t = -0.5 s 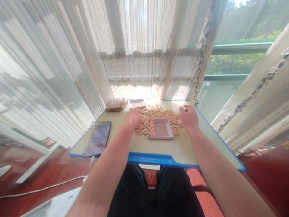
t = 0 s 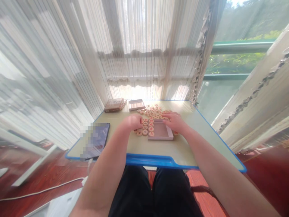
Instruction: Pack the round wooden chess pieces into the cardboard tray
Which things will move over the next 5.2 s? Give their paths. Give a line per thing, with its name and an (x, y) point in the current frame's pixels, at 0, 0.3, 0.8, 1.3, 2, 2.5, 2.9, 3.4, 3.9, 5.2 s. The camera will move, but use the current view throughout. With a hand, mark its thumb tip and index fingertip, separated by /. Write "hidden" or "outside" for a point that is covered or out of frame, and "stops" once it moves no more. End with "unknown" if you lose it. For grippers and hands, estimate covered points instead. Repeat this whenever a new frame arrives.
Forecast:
shallow cardboard tray: (160, 130) (161, 131) (161, 133) stops
round wooden chess piece: hidden hidden hidden (145, 116) (149, 113) (149, 113) (150, 113) (153, 115) (157, 118) (158, 128)
left hand: (139, 127)/(140, 125) (136, 127)/(139, 126) (139, 127)/(140, 126) (145, 120)/(145, 120) (151, 114)/(151, 114) (151, 114)/(151, 114) (152, 117)/(152, 115) (155, 116)/(155, 117) (156, 118)/(153, 122) (146, 112)/(151, 115)
right hand: (164, 120)/(161, 117) (170, 124)/(161, 120) (170, 124)/(159, 122) (170, 125)/(159, 123) (160, 127)/(156, 128) (159, 128)/(155, 128) (161, 125)/(157, 127) (162, 118)/(159, 117) (158, 121)/(156, 117) (158, 129)/(158, 129)

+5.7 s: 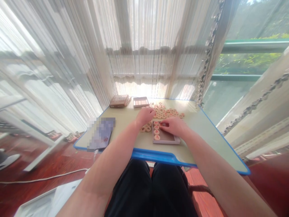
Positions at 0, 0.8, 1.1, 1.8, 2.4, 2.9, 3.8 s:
right hand: (161, 126)/(160, 125) (161, 126)/(161, 125) (162, 126)/(160, 125) (162, 126)/(159, 125) (164, 128)/(158, 130) (168, 119)/(163, 118) (165, 122)/(162, 122)

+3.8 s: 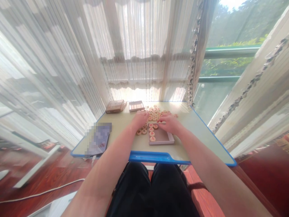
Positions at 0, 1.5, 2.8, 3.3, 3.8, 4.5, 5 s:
left hand: (149, 113)/(147, 119) (150, 116)/(150, 117) (149, 118)/(147, 119) (151, 119)/(148, 120) (150, 119)/(147, 120) (149, 120)/(150, 122) (142, 116)/(143, 119)
right hand: (160, 123)/(157, 123) (163, 115)/(162, 117) (171, 117)/(176, 115) (173, 114)/(177, 113) (173, 120)/(177, 117) (172, 119)/(172, 119) (170, 115)/(169, 113)

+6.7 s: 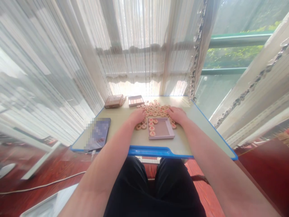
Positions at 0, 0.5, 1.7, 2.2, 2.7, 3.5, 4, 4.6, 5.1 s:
round wooden chess piece: hidden hidden hidden (146, 110) (146, 112) (155, 111) (156, 111) (154, 118) (154, 118)
left hand: (145, 111)/(146, 112) (146, 110)/(147, 109) (145, 111)/(146, 110) (145, 110)/(146, 110) (146, 111)/(146, 112) (156, 110)/(155, 110) (154, 108)/(155, 108) (148, 107)/(150, 107) (144, 105)/(146, 105)
right hand: (168, 110)/(169, 107) (167, 109)/(168, 107) (165, 111)/(168, 108) (165, 111)/(168, 108) (166, 110)/(167, 108) (159, 114)/(157, 109) (157, 114)/(158, 111) (155, 122)/(156, 120) (160, 120)/(159, 122)

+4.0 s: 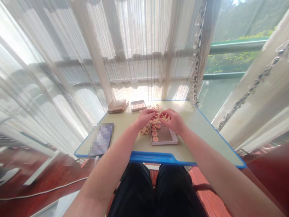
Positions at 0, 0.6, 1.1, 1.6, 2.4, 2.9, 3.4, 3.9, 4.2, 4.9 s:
round wooden chess piece: (159, 116) (157, 124) stops
round wooden chess piece: hidden hidden hidden hidden hidden hidden hidden (147, 111) (150, 111) (157, 115)
left hand: (156, 113)/(157, 113) (150, 111)/(152, 111) (147, 110)/(149, 110) (148, 111)/(150, 111) (144, 115)/(147, 114) (144, 114)/(146, 113) (142, 114)/(144, 112) (148, 113)/(149, 111) (152, 113)/(151, 109) (159, 118)/(158, 114)
right hand: (160, 119)/(160, 116) (158, 126)/(159, 124) (162, 124)/(162, 127) (161, 125)/(161, 127) (166, 119)/(163, 119) (165, 121)/(163, 122) (165, 119)/(164, 120) (165, 118)/(165, 119) (164, 117)/(163, 117) (158, 117)/(159, 118)

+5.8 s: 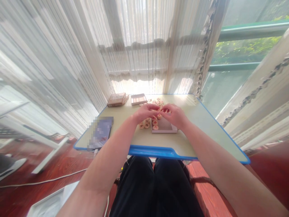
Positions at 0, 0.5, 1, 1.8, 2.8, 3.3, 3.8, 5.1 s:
round wooden chess piece: (160, 110) (160, 109) (160, 110) (161, 121) stops
left hand: (161, 114)/(161, 110) (161, 111)/(161, 111) (161, 110)/(158, 115) (154, 107)/(148, 114) (153, 108)/(149, 114) (153, 108)/(149, 115) (152, 107)/(149, 114) (145, 108)/(144, 106)
right hand: (160, 112)/(162, 112) (162, 111)/(161, 110) (159, 113)/(159, 110) (162, 124)/(162, 122) (160, 122)/(161, 122) (160, 121)/(161, 122) (160, 121)/(162, 121) (173, 108)/(175, 107)

